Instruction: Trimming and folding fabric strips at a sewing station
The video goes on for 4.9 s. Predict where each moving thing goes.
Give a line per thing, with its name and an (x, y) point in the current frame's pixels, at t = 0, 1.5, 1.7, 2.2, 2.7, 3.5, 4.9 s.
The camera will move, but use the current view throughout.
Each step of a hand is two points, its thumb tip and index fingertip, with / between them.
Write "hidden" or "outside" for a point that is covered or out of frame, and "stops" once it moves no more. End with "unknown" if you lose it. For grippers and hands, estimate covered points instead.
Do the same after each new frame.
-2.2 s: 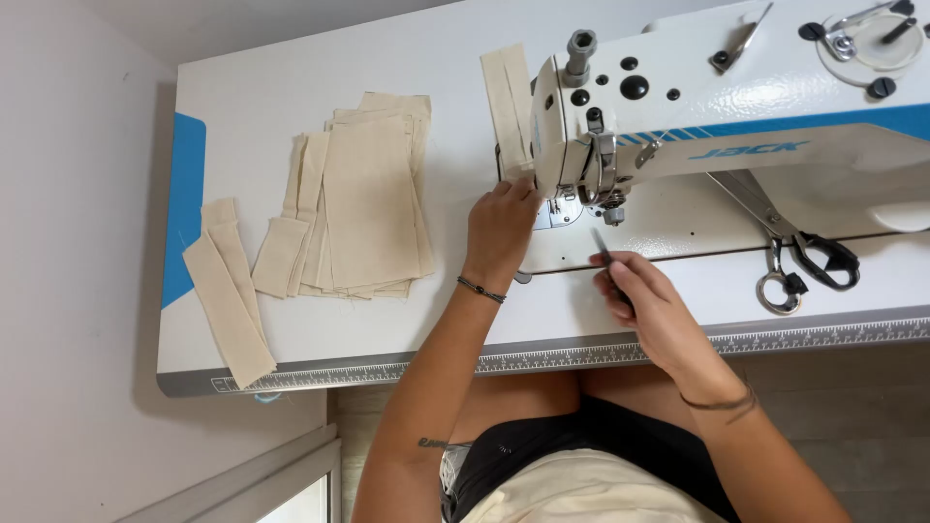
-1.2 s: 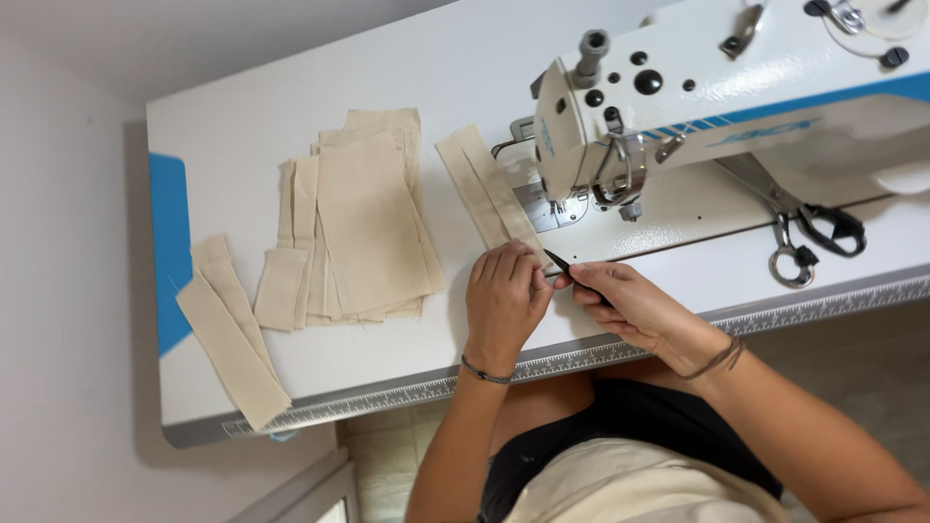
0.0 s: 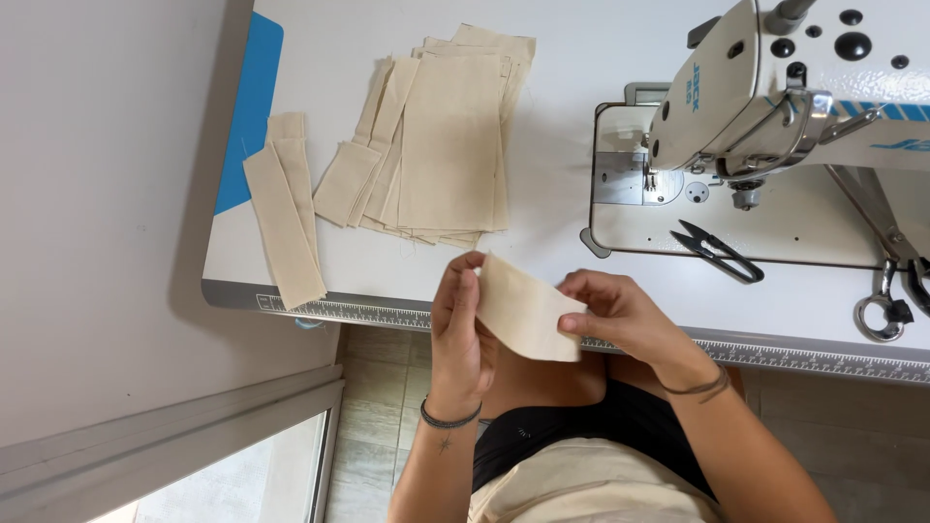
sewn cream fabric strip: (526, 312) (643, 347) (646, 343) (656, 351) (652, 365) (647, 361) (595, 296)
large tailor's scissors: (892, 241) (884, 243) (886, 245) (749, 352) (718, 363) (704, 358) (682, 297)
left hand: (465, 276)/(480, 263) (637, 321)/(635, 316) (637, 315)/(620, 337) (660, 308)/(653, 321) (656, 312)/(653, 323) (642, 307)/(641, 316) (551, 246)/(556, 221)
right hand: (560, 330)/(555, 305) (898, 310)/(925, 288) (925, 307)/outside (766, 414)/(765, 427) (737, 455)/(739, 428) (695, 452)/(716, 422) (636, 357)/(662, 336)

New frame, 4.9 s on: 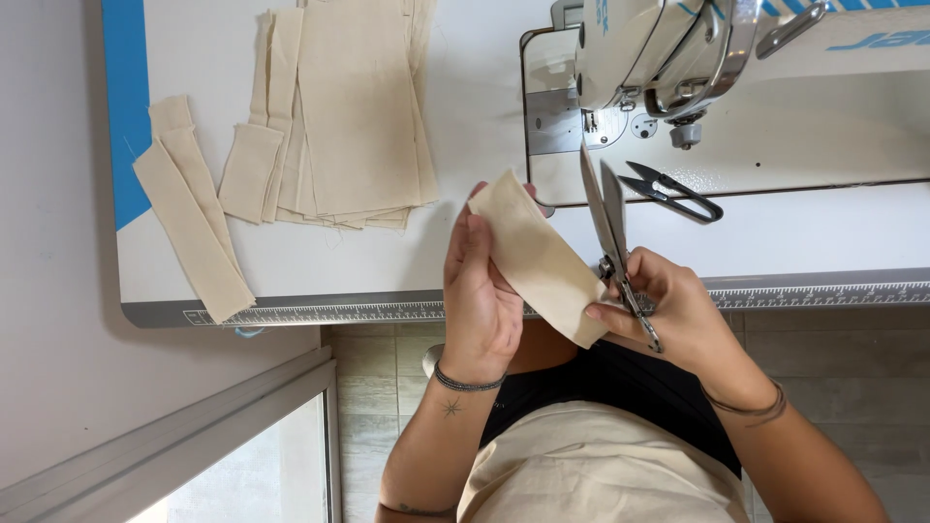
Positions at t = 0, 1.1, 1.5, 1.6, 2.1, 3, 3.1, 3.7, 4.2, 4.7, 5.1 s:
sewn cream fabric strip: (539, 263) (488, 236) (510, 237) (514, 239) (540, 293) (534, 270) (526, 269) (353, 255) (208, 253) stops
black thread snips: (673, 195) (673, 195) (673, 195) (673, 195) (673, 195) (673, 195) (673, 195) (673, 195) (673, 195) (673, 195) (833, 189)
large tailor's scissors: (616, 269) (817, 194) (916, 157) stops
rectangular cream fabric piece: (359, 102) (359, 102) (359, 102) (359, 102) (359, 102) (359, 102) (359, 102) (359, 102) (359, 102) (359, 102) (368, 133)
left hand: (477, 216)/(485, 184) (388, 232)/(390, 201) (422, 226)/(416, 196) (428, 234)/(421, 204) (562, 385)/(579, 392) (543, 354)/(558, 364) (539, 350)/(552, 365) (324, 279)/(286, 253) (355, 190)/(319, 174) (358, 157)/(317, 147) (331, 162)/(335, 156)

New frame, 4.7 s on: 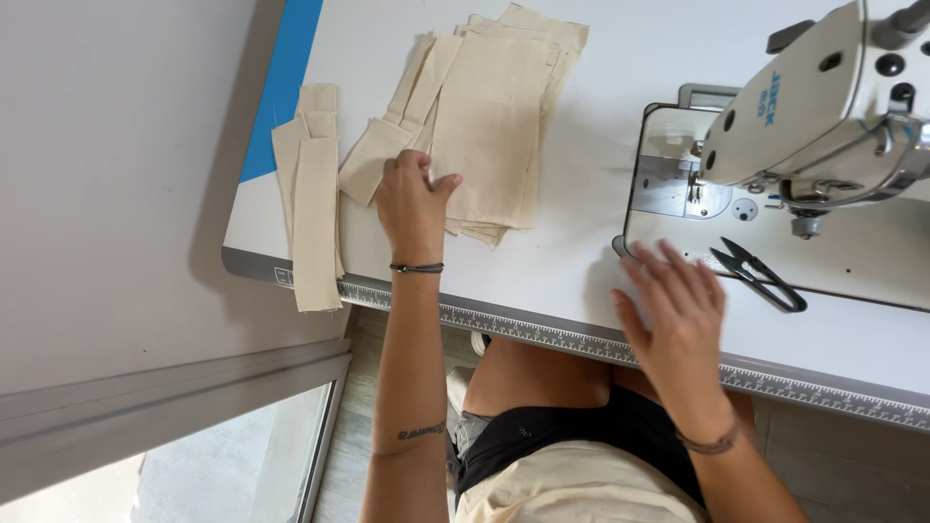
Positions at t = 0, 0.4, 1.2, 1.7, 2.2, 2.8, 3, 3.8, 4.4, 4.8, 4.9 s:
black thread snips: (759, 276) (907, 295) stops
rectangular cream fabric piece: (490, 131) (496, 160) (636, 314) (635, 295) (652, 349) (648, 315) (646, 315) (649, 322) (657, 310) stops
left hand: (458, 180)/(427, 165) (460, 177)/(464, 173) (552, 335)/(555, 332) (560, 293)/(545, 271) (563, 299)/(552, 257) (550, 249)/(559, 263) (546, 246)/(561, 267) (567, 346)/(554, 324) (561, 298)/(549, 305) (564, 293)/(557, 299) (563, 292)/(561, 297)
right hand: (615, 293)/(624, 262) (762, 313)/(828, 266) (724, 356)/(706, 340) (723, 327)/(745, 344) (777, 343)/(798, 343) (756, 300)/(747, 306) (754, 306)/(745, 308) (734, 387)/(739, 351) (752, 345)/(772, 362) (757, 338)/(770, 358) (757, 337)/(769, 359)

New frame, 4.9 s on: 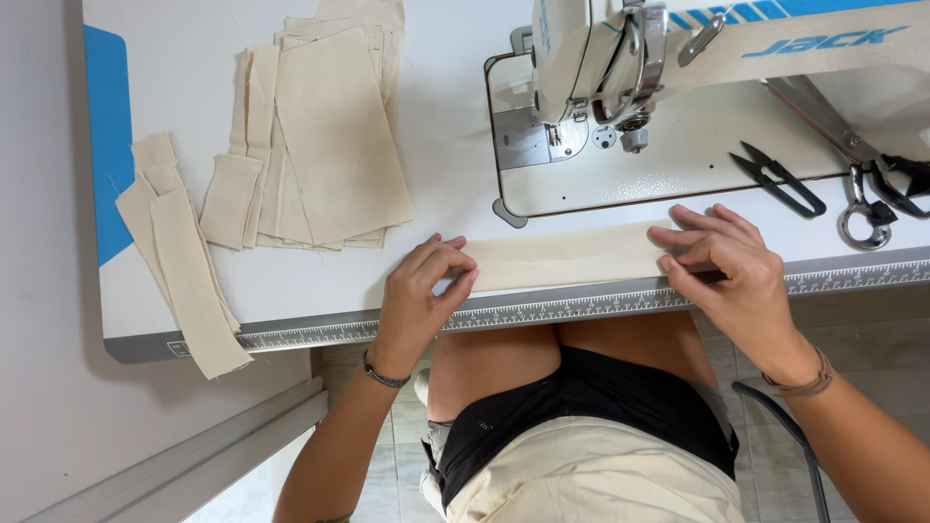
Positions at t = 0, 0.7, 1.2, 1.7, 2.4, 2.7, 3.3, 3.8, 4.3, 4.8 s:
left hand: (471, 269)/(468, 275) (468, 265)/(475, 246) (470, 270)/(464, 270) (469, 262)/(465, 270) (498, 287)/(538, 262) (567, 264)/(568, 237) (554, 276)/(574, 246) (556, 286)/(567, 236) (522, 292)/(503, 256) (501, 294)/(491, 282)
right hand: (664, 260)/(679, 277) (662, 261)/(677, 271) (667, 260)/(679, 268) (667, 255)/(684, 266) (668, 251)/(654, 239) (677, 250)/(654, 239) (652, 261)/(637, 235) (541, 326)/(591, 218) (562, 316)/(612, 215) (564, 315)/(614, 215)

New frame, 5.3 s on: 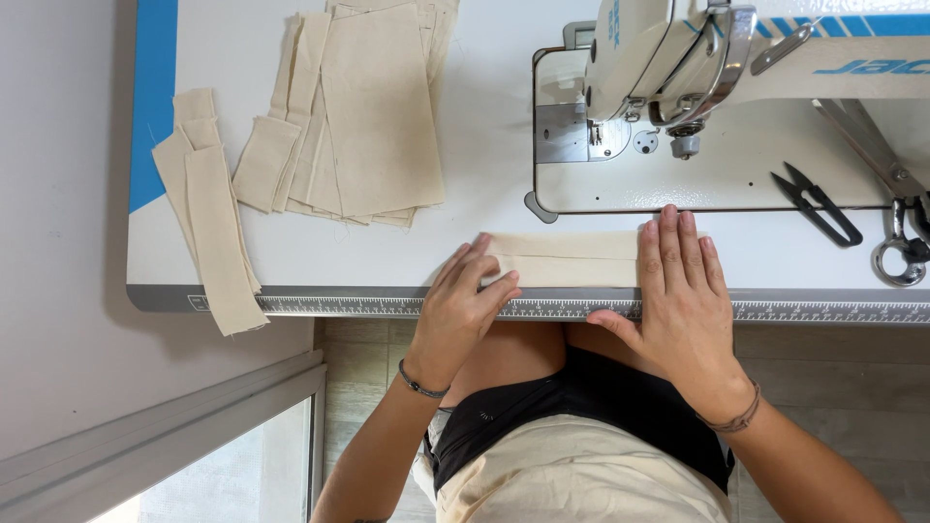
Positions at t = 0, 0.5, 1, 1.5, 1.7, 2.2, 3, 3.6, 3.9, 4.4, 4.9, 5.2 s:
left hand: (522, 285)/(515, 272) (540, 301)/(538, 259) (622, 275)/(635, 209) (583, 293)/(528, 227) (589, 299)/(550, 229) (626, 259)/(623, 209) (574, 327)/(537, 254) (585, 318)/(558, 294) (596, 280)/(613, 259) (607, 289)/(617, 246) (589, 274)/(585, 197) (591, 276)/(596, 198)
right hand: (584, 316)/(646, 223) (592, 320)/(637, 226) (603, 317)/(626, 230) (597, 325)/(641, 224) (608, 320)/(682, 218) (617, 317)/(688, 218) (621, 314)/(660, 201) (643, 267)/(600, 172) (645, 268)/(599, 171) (604, 289)/(590, 205) (603, 236)/(606, 191) (596, 238)/(591, 195)

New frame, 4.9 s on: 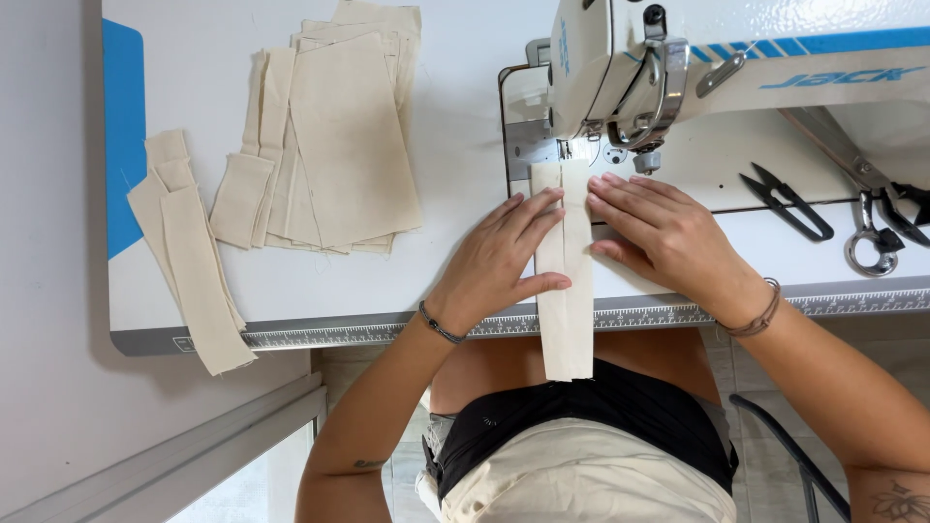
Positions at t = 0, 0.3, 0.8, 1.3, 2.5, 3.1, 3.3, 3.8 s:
rectangular cream fabric piece: (564, 269) (564, 268) (563, 268) (563, 266) (563, 264) (558, 250) stops
left hand: (575, 284)/(565, 209) (577, 287)/(575, 210) (575, 280)/(570, 211) (575, 280)/(566, 200) (575, 277)/(568, 201) (566, 264)/(560, 191) stops
right hand: (586, 247)/(584, 202) (578, 249)/(570, 207) (600, 197)/(597, 177) (581, 202)/(572, 183) (586, 202)/(572, 186) (585, 198)/(570, 184) stops

